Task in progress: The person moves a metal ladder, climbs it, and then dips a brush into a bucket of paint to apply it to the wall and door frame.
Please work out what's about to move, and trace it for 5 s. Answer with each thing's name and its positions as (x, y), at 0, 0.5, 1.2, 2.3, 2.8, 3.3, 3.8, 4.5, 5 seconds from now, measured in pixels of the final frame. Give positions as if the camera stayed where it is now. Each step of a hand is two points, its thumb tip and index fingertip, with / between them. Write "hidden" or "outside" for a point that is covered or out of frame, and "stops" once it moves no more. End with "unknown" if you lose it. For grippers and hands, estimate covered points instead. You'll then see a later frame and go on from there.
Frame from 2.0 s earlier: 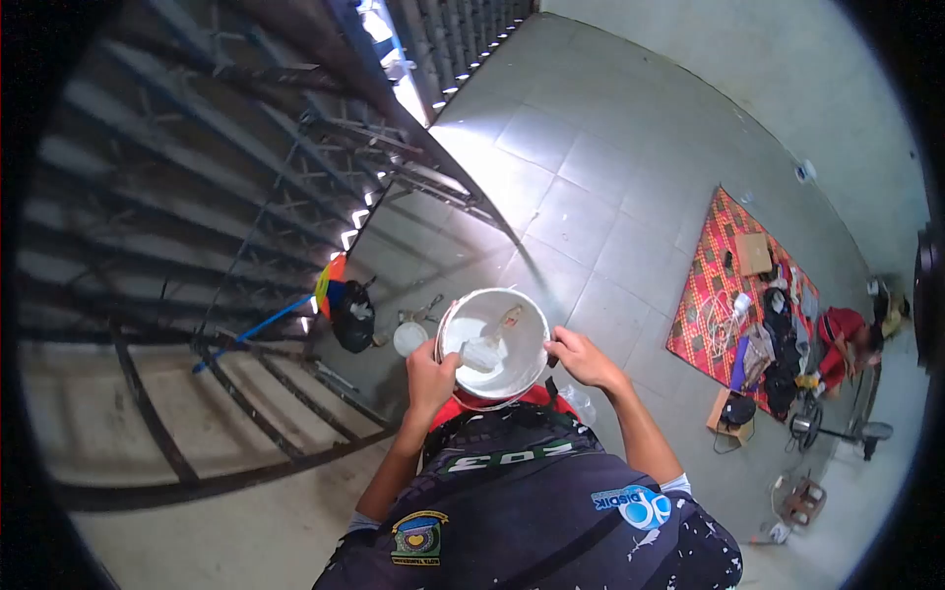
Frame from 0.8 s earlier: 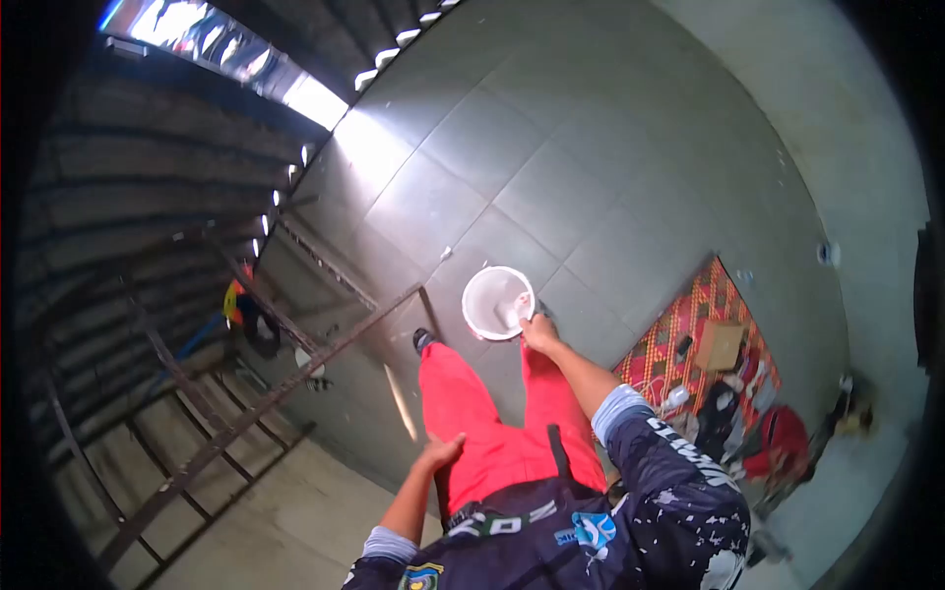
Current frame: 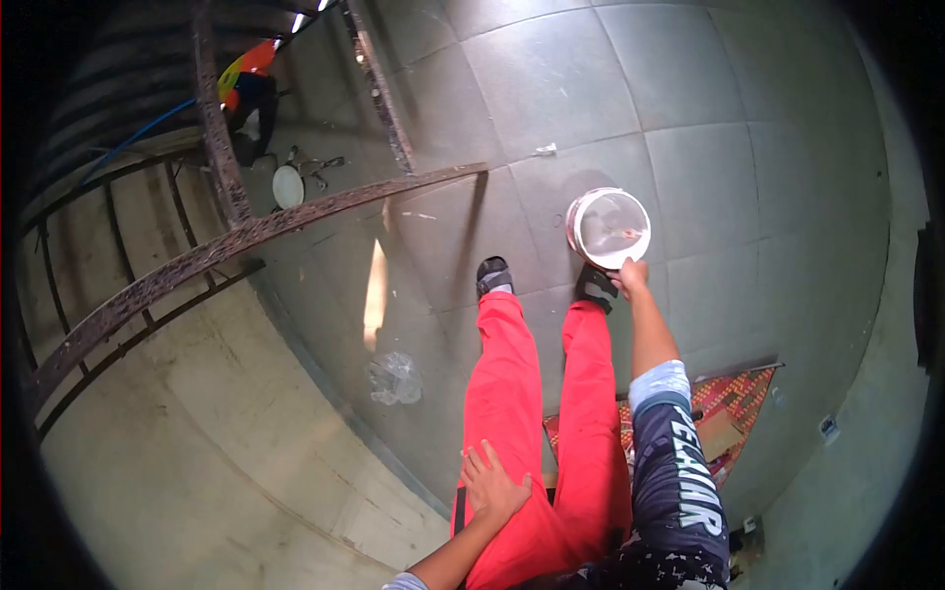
white paint bucket with brush: (608, 229) (678, 305) (668, 347) stops
left hand: (525, 473)/(479, 439) (508, 467)/(463, 432) (514, 458)/(463, 411) (323, 509)/(335, 497) (165, 453)/(173, 440) (213, 442)/(225, 433) (346, 424)/(356, 410) unknown
right hand: (626, 252)/(619, 258) (670, 330)/(663, 326) (583, 437)/(607, 409) (288, 549)/(284, 455) (167, 451)/(168, 376) (345, 321)/(378, 256) (677, 276)/(669, 276) (753, 238)/(750, 242) (783, 246)/(779, 246)

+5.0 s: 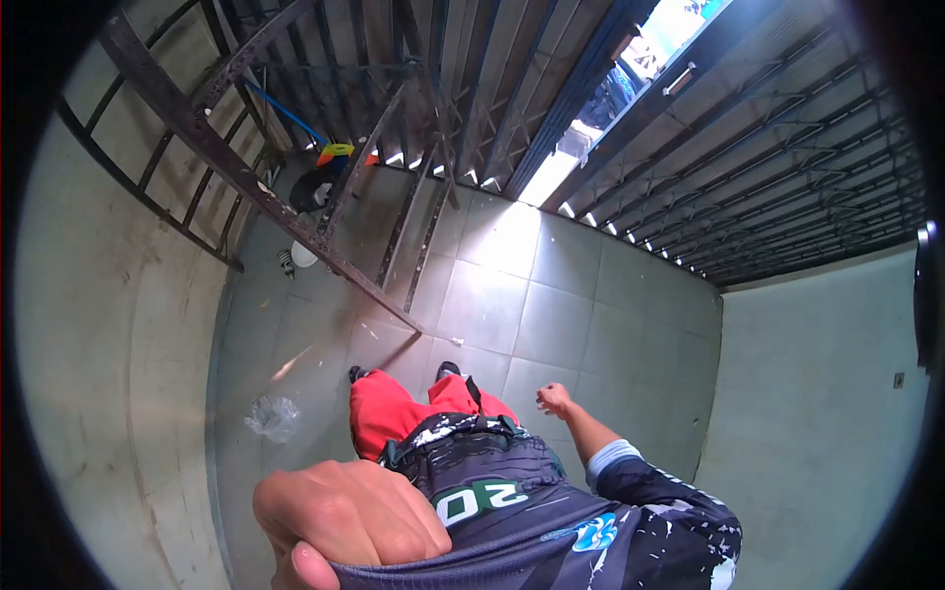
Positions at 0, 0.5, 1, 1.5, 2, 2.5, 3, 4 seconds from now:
left hand: (302, 572)/(349, 576) (456, 452)/(461, 443) (455, 454)/(487, 439) (355, 450)/(378, 442) (321, 458)/(315, 449) (277, 512)/(283, 510) (275, 459)/(282, 454) (282, 460)/(288, 458)
right hand: (535, 387)/(536, 390) (522, 369)/(522, 372) (539, 388)/(538, 390) (437, 400)/(445, 401) (392, 442)/(403, 442) (444, 490)/(448, 489) (434, 485)/(438, 484) (495, 481)/(497, 482)

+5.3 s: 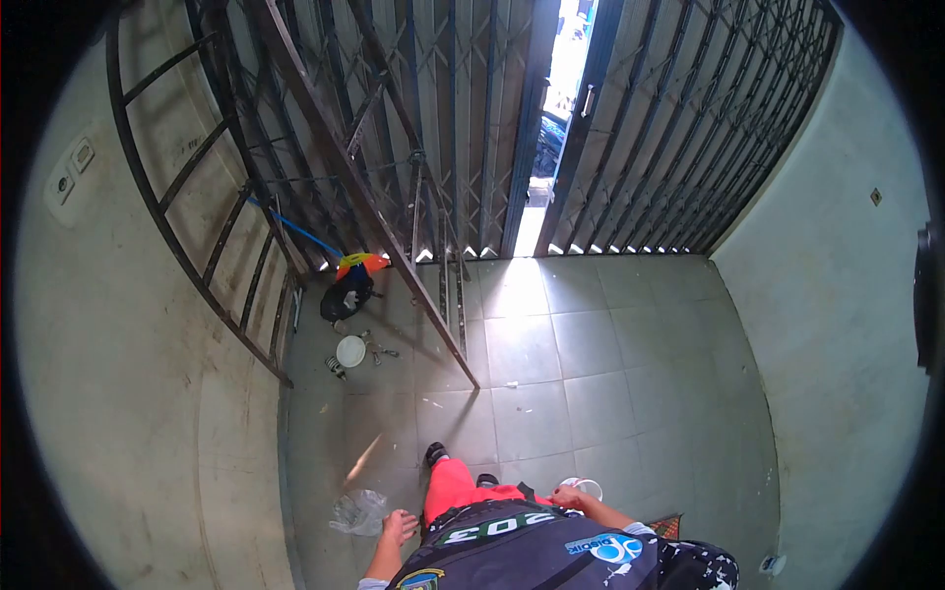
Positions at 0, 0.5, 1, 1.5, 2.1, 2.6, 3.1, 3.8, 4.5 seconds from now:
left hand: (402, 506)/(407, 507) (395, 503)/(400, 505) (393, 501)/(398, 501) (395, 501)/(399, 502) (399, 503)/(403, 504) (399, 501)/(403, 502) (397, 498)/(401, 499) (381, 479)/(387, 481) (331, 459)/(336, 462)
right hand: (543, 496)/(553, 500) (544, 488)/(549, 496) (539, 483)/(547, 487) (543, 483)/(544, 491) (543, 491)/(549, 491) (548, 480)/(549, 486) (546, 482)/(547, 484) (533, 424)/(536, 431) (528, 325)/(526, 330)

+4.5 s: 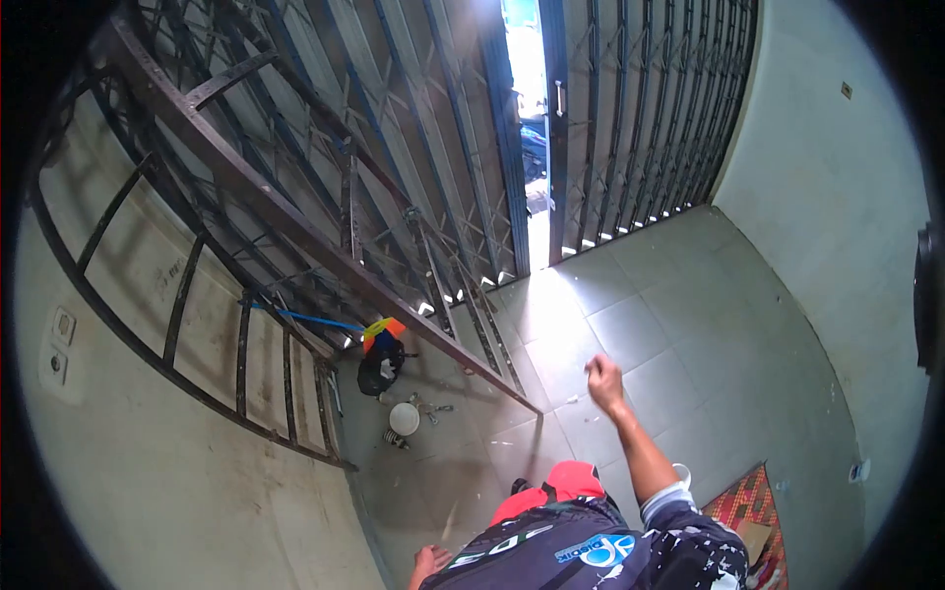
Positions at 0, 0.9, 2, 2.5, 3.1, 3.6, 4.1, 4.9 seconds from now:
metal A-frame ladder: (303, 273) (303, 273) (303, 273) (303, 273) (303, 273) (303, 273) (303, 273) (259, 284)
left hand: (431, 540)/(436, 540) (474, 441)/(482, 444) (440, 445)/(445, 450) (443, 432)/(449, 438) (450, 417)/(459, 421) (350, 496)/(359, 492) (319, 429)/(326, 427) (199, 311)/(203, 312)
right hand: (590, 360)/(589, 365) (614, 346)/(613, 348) (541, 373)/(549, 373) (535, 365)/(541, 367) (515, 299)/(526, 306) (504, 352)/(508, 355) (408, 340)/(413, 333) (399, 205)/(390, 205)

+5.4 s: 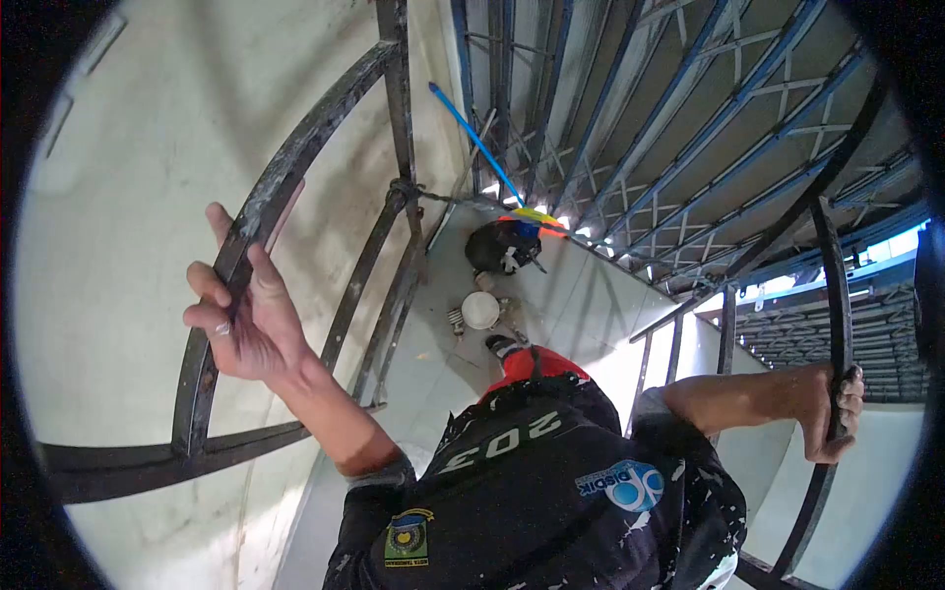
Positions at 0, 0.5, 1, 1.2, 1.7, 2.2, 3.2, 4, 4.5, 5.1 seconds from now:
metal A-frame ladder: (546, 258) (485, 528) outside (379, 547) (308, 523) (300, 490) (337, 405) (332, 381) (297, 305) (297, 305)
left hand: (183, 311)/(222, 315) outside outside outside outside outside outside outside outside (551, 437)/(547, 423)
right hand: (848, 437)/(839, 422) (850, 459)/(840, 447) (893, 406)/(875, 390) (900, 320)/(878, 307) (914, 219)/(879, 202) unknown

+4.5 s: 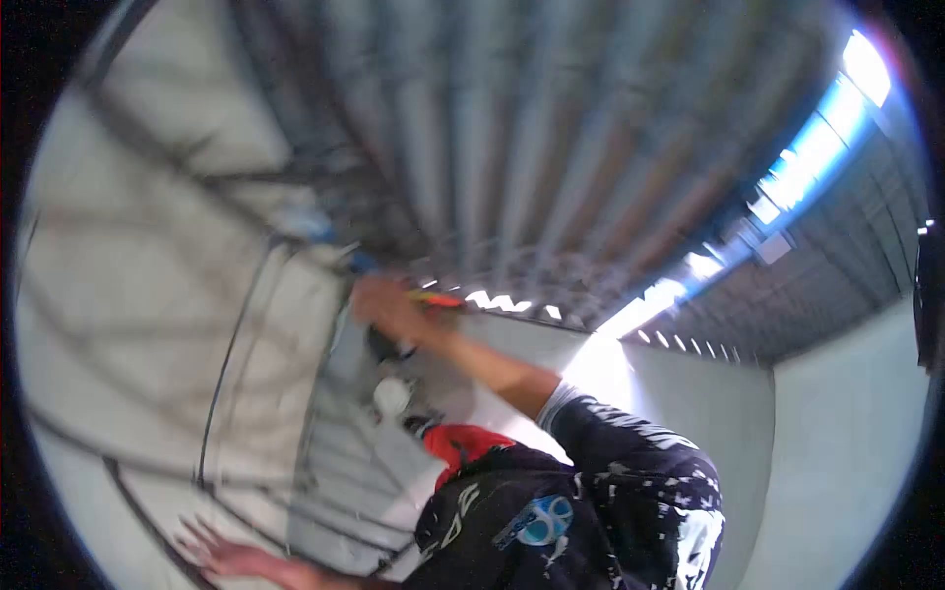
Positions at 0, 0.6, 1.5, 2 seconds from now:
left hand: (185, 550)/(163, 532) (435, 438)/(436, 433) (691, 525)/(673, 523) outside
right hand: (361, 303)/(354, 292) (663, 467)/(658, 474) (634, 391)/(644, 399) (604, 434)/(619, 439)

